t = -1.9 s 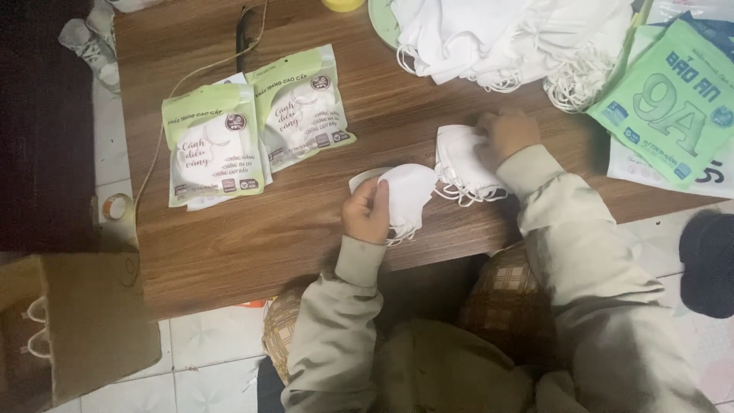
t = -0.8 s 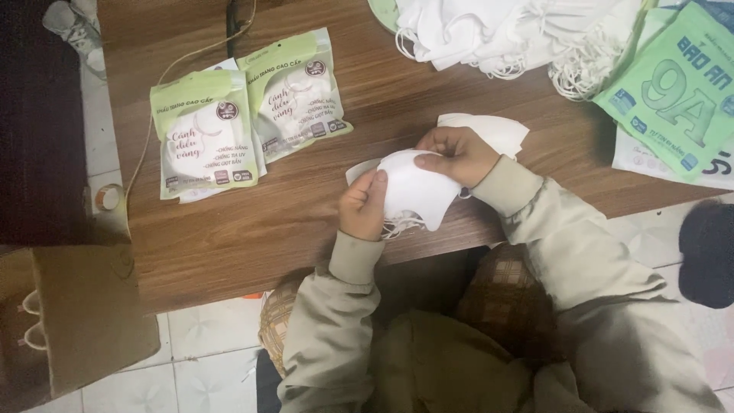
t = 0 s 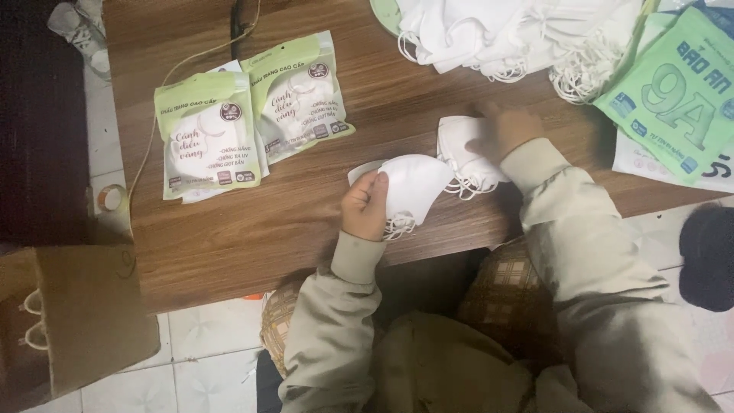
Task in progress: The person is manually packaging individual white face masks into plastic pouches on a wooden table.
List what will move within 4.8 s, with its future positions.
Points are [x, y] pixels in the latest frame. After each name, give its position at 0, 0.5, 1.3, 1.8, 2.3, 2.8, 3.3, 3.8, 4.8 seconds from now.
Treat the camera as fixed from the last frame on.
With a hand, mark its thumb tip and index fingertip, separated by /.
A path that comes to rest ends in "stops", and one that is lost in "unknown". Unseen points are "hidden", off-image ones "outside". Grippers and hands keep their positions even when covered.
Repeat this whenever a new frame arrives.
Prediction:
stack of white face masks: [409, 189] [405, 188] [395, 186] [401, 190] [399, 186] [394, 177] [398, 178] stops
white face mask: [468, 150] [474, 135] [457, 166] [429, 187] [413, 183] [404, 168] [403, 172] [402, 175] hidden
left hand: [379, 176]/[388, 172] [375, 174]/[384, 171] [368, 173]/[376, 166] [380, 173]/[386, 165] [365, 171]/[371, 166] [345, 168]/[350, 162] [352, 167]/[358, 161] [352, 170]/[360, 161] [373, 177]/[374, 161]
right hand: [472, 143]/[481, 108] [491, 104]/[491, 103] [459, 127]/[462, 122] [425, 157]/[427, 153] [421, 167]/[421, 150] [447, 150]/[445, 140] [436, 154]/[438, 152] [435, 158]/[433, 160] [452, 137]/[464, 113]

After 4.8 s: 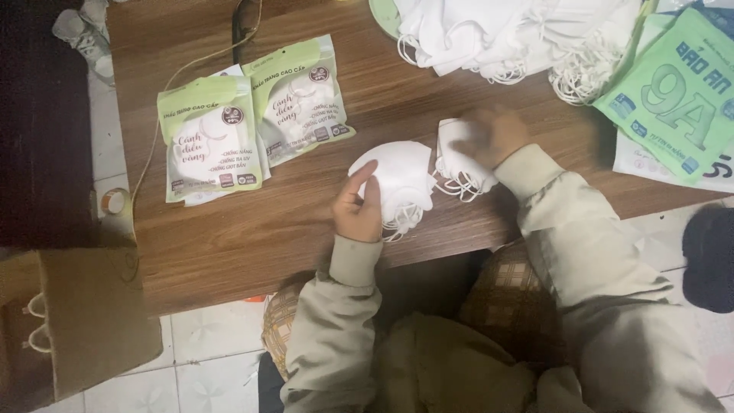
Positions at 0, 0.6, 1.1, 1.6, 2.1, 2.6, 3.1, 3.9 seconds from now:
white face mask: [462, 153] [462, 153] [443, 183] [415, 206] [406, 201] [406, 202] hidden hidden
white face mask: hidden hidden hidden [465, 152] [465, 152] [465, 152] [465, 152] [464, 134]
left hand: [374, 180]/[375, 164] [385, 181]/[385, 170] [381, 177]/[384, 169] [396, 181]/[396, 176] [386, 178]/[388, 176] [387, 179]/[388, 177] [375, 173]/[376, 168] [362, 174]/[367, 164]
right hand: [453, 141]/[464, 117] [471, 137]/[474, 122] [443, 153]/[446, 149] [412, 181]/[414, 175] [461, 150]/[475, 122] [460, 153]/[474, 119] [467, 152]/[478, 119] [485, 101]/[493, 93]

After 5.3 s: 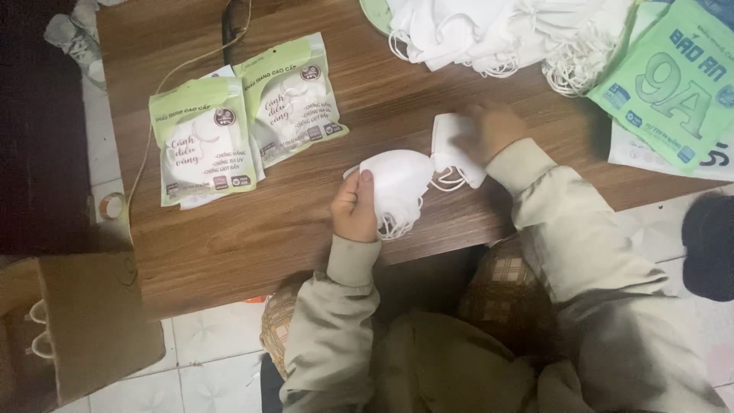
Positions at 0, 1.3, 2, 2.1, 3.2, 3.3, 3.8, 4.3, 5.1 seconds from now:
white face mask: [455, 147] [455, 147] [464, 118] [457, 134] [408, 184] hidden hidden hidden hidden
white face mask: hidden hidden [461, 166] [461, 166] [461, 166] [461, 166] [457, 153] [433, 184] [381, 198]
right hand: [456, 138]/[466, 111] [455, 138]/[464, 118] [485, 98]/[486, 90] [471, 112]/[473, 104] [456, 129]/[462, 118] [457, 137]/[470, 118] [465, 135]/[473, 120] [428, 165]/[431, 157] [461, 69]/[460, 68]

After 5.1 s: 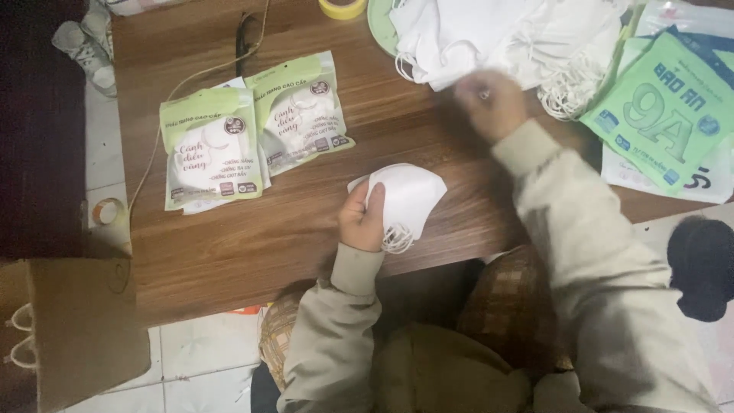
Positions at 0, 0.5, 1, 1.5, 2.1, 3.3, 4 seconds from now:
white face mask: hidden hidden [497, 58] [447, 124] [443, 162] [455, 153] [408, 197]
left hand: [379, 191]/[380, 178] [380, 189]/[379, 173] [384, 187]/[383, 171] [381, 188]/[364, 166] [375, 187]/[373, 173] [373, 190]/[374, 183] [376, 192]/[376, 184]
right hand: [462, 91]/[461, 89] [481, 34]/outside [513, 78]/[525, 25] [446, 167]/[442, 123] [474, 142]/[465, 114] [466, 134]/[469, 124] [450, 86]/[456, 74]

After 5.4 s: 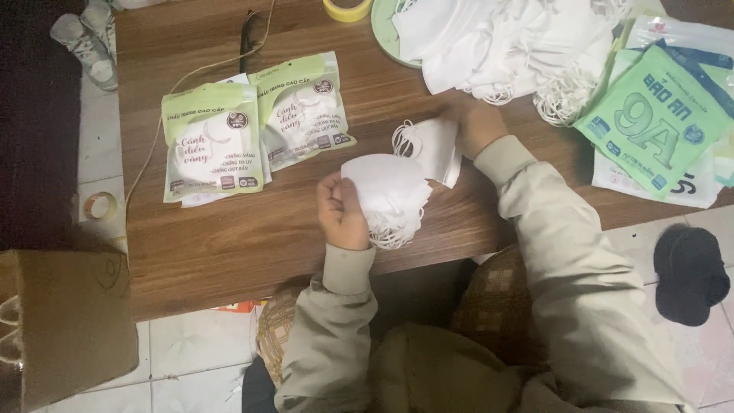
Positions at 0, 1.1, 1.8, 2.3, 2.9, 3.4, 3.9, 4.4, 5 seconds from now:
stack of white face masks: [388, 196] [396, 201] [398, 203] [399, 203] [400, 210] [408, 212] [412, 212] [395, 197] [400, 200]
small bunch of white face masks: [434, 149] [477, 168] [493, 161] [493, 161] [493, 161] [493, 161] [493, 161] [476, 171] [504, 157]
white face mask: hidden hidden [481, 168] [482, 137] [426, 204] [421, 205] [424, 206] [397, 190] hidden
left hand: [342, 182]/[344, 175] [356, 182]/[358, 173] [362, 184]/[365, 173] [363, 183]/[366, 174] [377, 185]/[380, 178] [387, 190]/[393, 182] [398, 193]/[401, 184] [354, 181]/[356, 172] [360, 183]/[362, 174]
right hand: [455, 122]/[438, 116] [469, 149]/[471, 123] [470, 150]/[475, 118] [494, 106]/[496, 99] [418, 181]/[416, 156] [413, 187]/[411, 159] [413, 185]/[412, 162] [469, 168]/[492, 141] [471, 162]/[477, 140]

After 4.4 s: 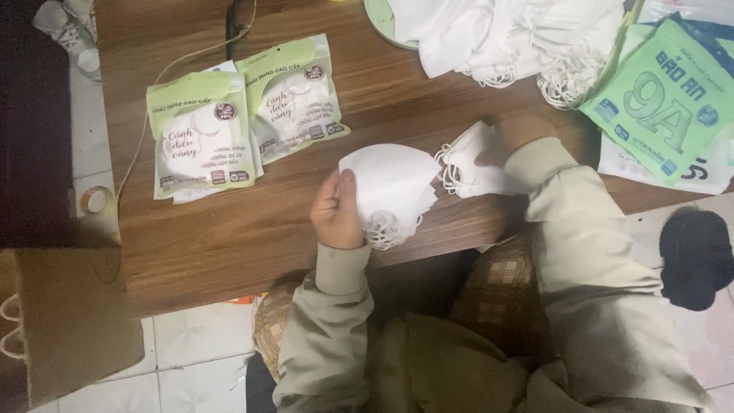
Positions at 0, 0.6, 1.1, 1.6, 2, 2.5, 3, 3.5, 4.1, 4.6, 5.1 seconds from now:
stack of white face masks: [389, 190] [393, 193] [395, 194] [391, 192] [396, 203] [404, 208] [405, 208] [412, 203] stops
small bunch of white face masks: [473, 163] [500, 150] stops
white face mask: hidden hidden [474, 160] [465, 129] [423, 196] [425, 201] [415, 202] stops
left hand: [345, 174]/[347, 165] [352, 176]/[354, 166] [353, 176]/[356, 166] [354, 180]/[351, 168] [373, 182]/[377, 174] [387, 188]/[391, 178] [387, 189]/[394, 180] [378, 183]/[380, 173] [369, 181]/[372, 171] [372, 180]/[376, 173] [374, 181]/[378, 173]
right hand: [468, 155]/[493, 125] [470, 149]/[477, 125] [481, 144]/[481, 114] [493, 101]/[498, 91] [411, 172]/[417, 164] [410, 177]/[414, 170] [409, 185]/[411, 178] [418, 151]/[417, 149] [464, 159]/[469, 129] [461, 156]/[469, 127] [467, 159]/[467, 131]

